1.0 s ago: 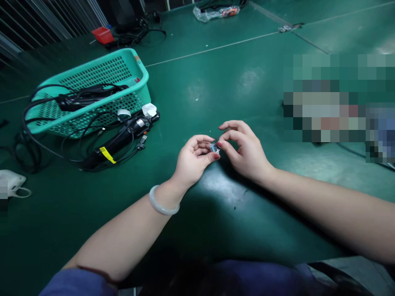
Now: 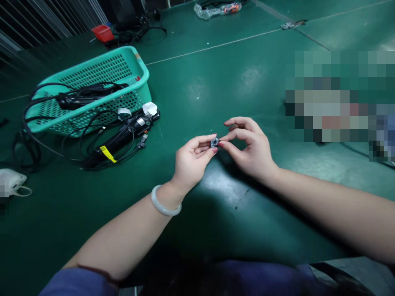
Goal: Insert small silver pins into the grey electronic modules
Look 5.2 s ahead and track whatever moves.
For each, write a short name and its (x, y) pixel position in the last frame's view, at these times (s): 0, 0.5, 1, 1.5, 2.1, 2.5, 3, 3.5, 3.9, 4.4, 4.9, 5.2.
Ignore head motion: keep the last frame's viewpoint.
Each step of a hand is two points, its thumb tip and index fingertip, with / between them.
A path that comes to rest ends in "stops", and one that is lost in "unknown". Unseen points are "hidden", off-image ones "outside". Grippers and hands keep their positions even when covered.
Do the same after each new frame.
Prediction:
small grey electronic module: (214, 143) (195, 134) (195, 136) (200, 137) (200, 137) (206, 146) (209, 153) (191, 131) (192, 131) (206, 143) (206, 144) (203, 140)
left hand: (220, 150)/(216, 137) (201, 137)/(195, 133) (197, 136)/(194, 129) (202, 136)/(199, 130) (203, 140)/(199, 131) (209, 145)/(212, 139) (215, 154)/(218, 147) (190, 131)/(189, 126) (195, 132)/(190, 128) (213, 147)/(202, 138) (216, 151)/(204, 141) (209, 141)/(200, 136)
right hand: (221, 141)/(221, 143) (211, 152)/(208, 148) (212, 150)/(211, 155) (209, 154)/(210, 157) (207, 155)/(209, 159) (221, 146)/(217, 151) (215, 151)/(212, 156) (208, 156)/(204, 143) (205, 161)/(205, 165) (217, 144)/(212, 145) (217, 144)/(210, 143) (219, 145)/(209, 142)

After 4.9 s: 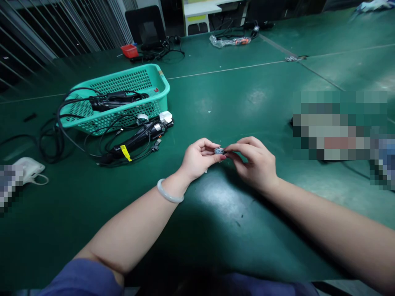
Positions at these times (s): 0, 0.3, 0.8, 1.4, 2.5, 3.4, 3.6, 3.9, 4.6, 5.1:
small grey electronic module: (219, 151) (216, 147) (210, 142) (219, 151) (215, 146) (213, 145) (213, 145) (214, 146) (220, 151) (220, 152)
left hand: (229, 158)/(216, 148) (222, 148)/(213, 144) (213, 143)/(208, 139) (229, 157)/(217, 148) (219, 148)/(213, 143) (219, 146)/(211, 142) (218, 146)/(211, 142) (218, 147)/(211, 142) (228, 159)/(219, 149) (227, 158)/(218, 149)
right hand: (229, 152)/(223, 150) (231, 153)/(222, 149) (210, 167)/(209, 171) (226, 150)/(223, 151) (235, 159)/(226, 166) (226, 161)/(215, 160) (225, 158)/(219, 156) (224, 162)/(223, 164) (228, 150)/(224, 153) (227, 151)/(225, 152)

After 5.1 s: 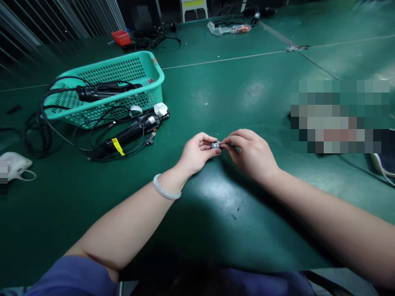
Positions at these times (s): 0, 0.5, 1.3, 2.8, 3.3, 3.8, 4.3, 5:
small grey electronic module: (215, 146) (212, 140) (141, 167) (216, 142) (208, 143) (214, 145) (220, 147) (220, 146)
small slotted silver pin: hidden hidden hidden (222, 158) (222, 154) (223, 149) hidden hidden
left hand: (223, 152)/(214, 142) (217, 144)/(210, 137) (150, 169)/(145, 164) (216, 141)/(218, 137) (210, 141)/(210, 135) (218, 149)/(219, 138) (226, 152)/(225, 141) (228, 152)/(224, 141)
right hand: (223, 144)/(221, 146) (229, 137)/(223, 137) (236, 129)/(230, 146) (237, 147)/(230, 150) (220, 160)/(214, 162) (224, 146)/(222, 147) (222, 145)/(223, 147) (224, 145)/(225, 149)

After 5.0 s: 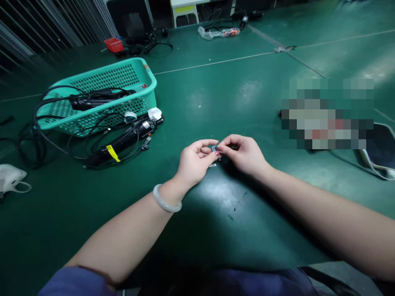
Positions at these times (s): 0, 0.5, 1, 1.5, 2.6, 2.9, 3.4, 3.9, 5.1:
small grey electronic module: (214, 148) (196, 139) (200, 142) (209, 144) (207, 143) (210, 146) (215, 147) (215, 149) (205, 141)
left hand: (222, 154)/(218, 143) (199, 141)/(195, 137) (200, 141)/(202, 134) (213, 143)/(208, 141) (207, 143)/(204, 140) (212, 147)/(207, 142) (217, 151)/(211, 146) (220, 153)/(211, 148) (204, 142)/(201, 140)
right hand: (218, 147)/(219, 151) (209, 166)/(206, 162) (211, 155)/(208, 157) (217, 146)/(214, 148) (221, 157)/(217, 159) (223, 151)/(218, 156) (224, 144)/(219, 137) (222, 144)/(217, 137) (214, 164)/(214, 167)

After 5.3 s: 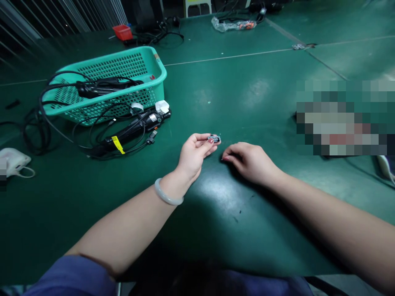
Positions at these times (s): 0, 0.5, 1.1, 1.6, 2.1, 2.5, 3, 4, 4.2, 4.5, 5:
small grey electronic module: (214, 140) (215, 140) (217, 141) (223, 150) (220, 142) (218, 143) (218, 143) (223, 146) stops
small slotted silver pin: hidden (230, 153) (232, 157) (234, 161) (234, 161) (230, 161) (226, 155) (229, 146) (228, 147) hidden hidden
left hand: (214, 140)/(210, 137) (214, 140)/(211, 137) (218, 143)/(213, 139) (231, 155)/(221, 148) (218, 142)/(215, 140) (217, 142)/(215, 138) (217, 141)/(217, 136) (228, 151)/(226, 140) stops
right hand: (225, 157)/(222, 160) (234, 151)/(224, 153) (226, 156)/(222, 161) (226, 147)/(226, 148) (233, 153)/(230, 152) (232, 156)/(232, 161) (229, 153)/(225, 154) (233, 143)/(229, 147) stops

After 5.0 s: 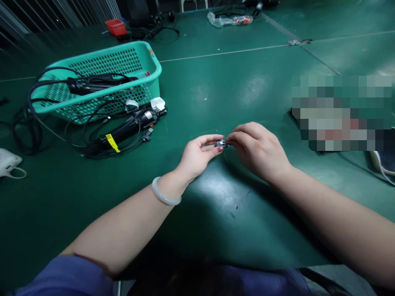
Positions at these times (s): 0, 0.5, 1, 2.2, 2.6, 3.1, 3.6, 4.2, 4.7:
small grey electronic module: (220, 144) (221, 144) (215, 139) (217, 146) (218, 145) (219, 147) (214, 137) (217, 141) (218, 141)
small slotted silver pin: hidden hidden (225, 146) (219, 164) stops
left hand: (226, 149)/(224, 138) (226, 149)/(224, 138) (218, 144)/(216, 133) (224, 150)/(223, 140) (224, 149)/(224, 139) (225, 151)/(225, 140) (215, 140)/(215, 131) (221, 143)/(219, 135) (223, 143)/(220, 136)
right hand: (230, 140)/(224, 143) (230, 141)/(225, 143) (231, 144)/(228, 147) (223, 143)/(222, 146) (223, 144)/(223, 147) (226, 142)/(224, 146) (227, 158)/(226, 159) (229, 140)/(221, 135) (231, 142)/(218, 135)

